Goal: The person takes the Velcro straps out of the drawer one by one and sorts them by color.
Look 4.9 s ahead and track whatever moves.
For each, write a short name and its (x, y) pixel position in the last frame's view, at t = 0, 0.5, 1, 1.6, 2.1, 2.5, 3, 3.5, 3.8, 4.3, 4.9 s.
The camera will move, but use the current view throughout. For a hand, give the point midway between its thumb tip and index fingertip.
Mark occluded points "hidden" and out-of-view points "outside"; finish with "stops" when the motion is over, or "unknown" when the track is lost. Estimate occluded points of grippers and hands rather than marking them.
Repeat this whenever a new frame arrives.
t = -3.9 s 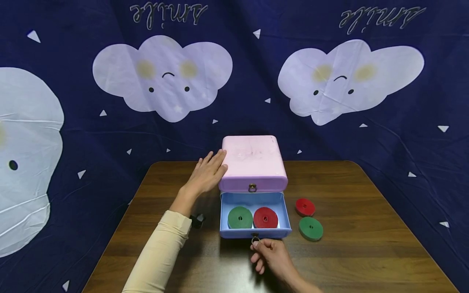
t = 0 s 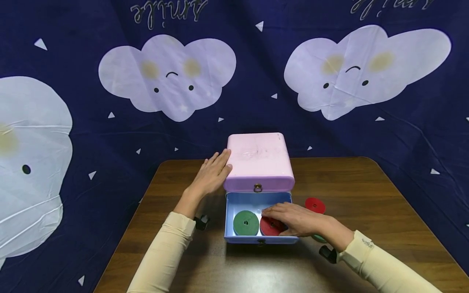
large red Velcro roll: (272, 225) (274, 223) (289, 215) (327, 202) (339, 201) (340, 205) (339, 208) (339, 209) stops
right hand: (269, 227) (273, 224) (289, 215) (328, 202) (339, 200) (341, 203) (339, 207) (340, 204) (338, 199) (318, 198) (272, 209)

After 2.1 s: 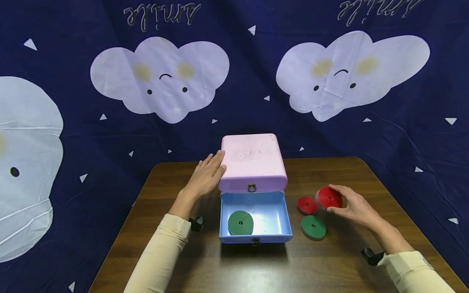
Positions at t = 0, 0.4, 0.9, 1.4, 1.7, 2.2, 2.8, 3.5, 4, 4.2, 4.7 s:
right hand: (330, 198) (331, 201) (330, 205) (331, 202) (329, 197) (310, 196) (266, 208) (239, 219) (235, 223) stops

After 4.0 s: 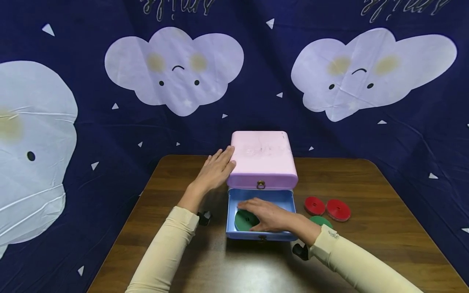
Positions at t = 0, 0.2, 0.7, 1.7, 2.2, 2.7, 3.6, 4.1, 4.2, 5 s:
large green Velcro roll: (246, 220) (246, 220) (246, 220) (251, 214) (279, 205) (328, 208) (351, 234) stops
right hand: (244, 220) (244, 221) (244, 221) (249, 215) (279, 205) (329, 208) (351, 232) (348, 230) (348, 230) (336, 216)

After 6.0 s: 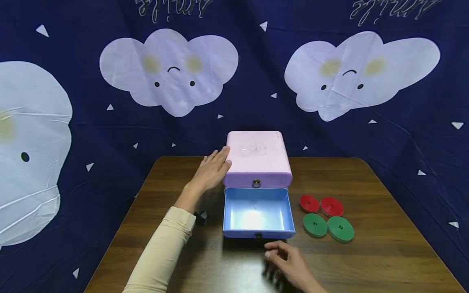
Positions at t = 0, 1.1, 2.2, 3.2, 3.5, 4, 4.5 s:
blue drawer: (258, 215) (259, 212) (256, 196) stops
right hand: (266, 251) (258, 238) (255, 205) (260, 203) (265, 209) (259, 212) (253, 213)

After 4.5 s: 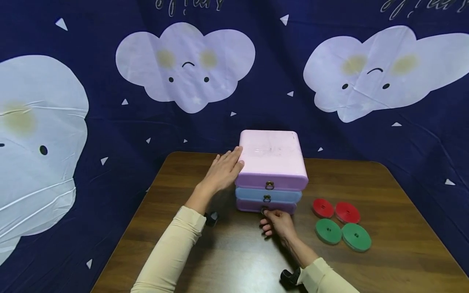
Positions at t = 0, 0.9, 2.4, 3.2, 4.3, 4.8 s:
purple drawer: (265, 208) (266, 212) (266, 231) stops
right hand: (264, 214) (264, 224) (263, 263) (301, 243) (281, 230) (278, 237)

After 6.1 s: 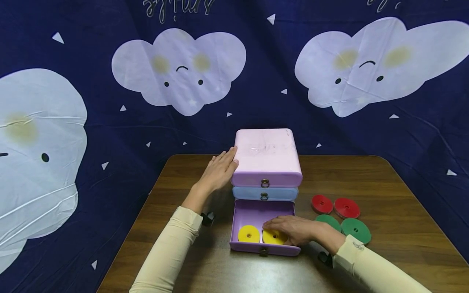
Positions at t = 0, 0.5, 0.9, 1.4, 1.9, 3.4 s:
large yellow Velcro roll: (275, 236) (276, 235) (283, 229) (311, 229) (333, 244) (335, 256)
right hand: (274, 237) (275, 236) (283, 228) (312, 230) (333, 244) (334, 249)

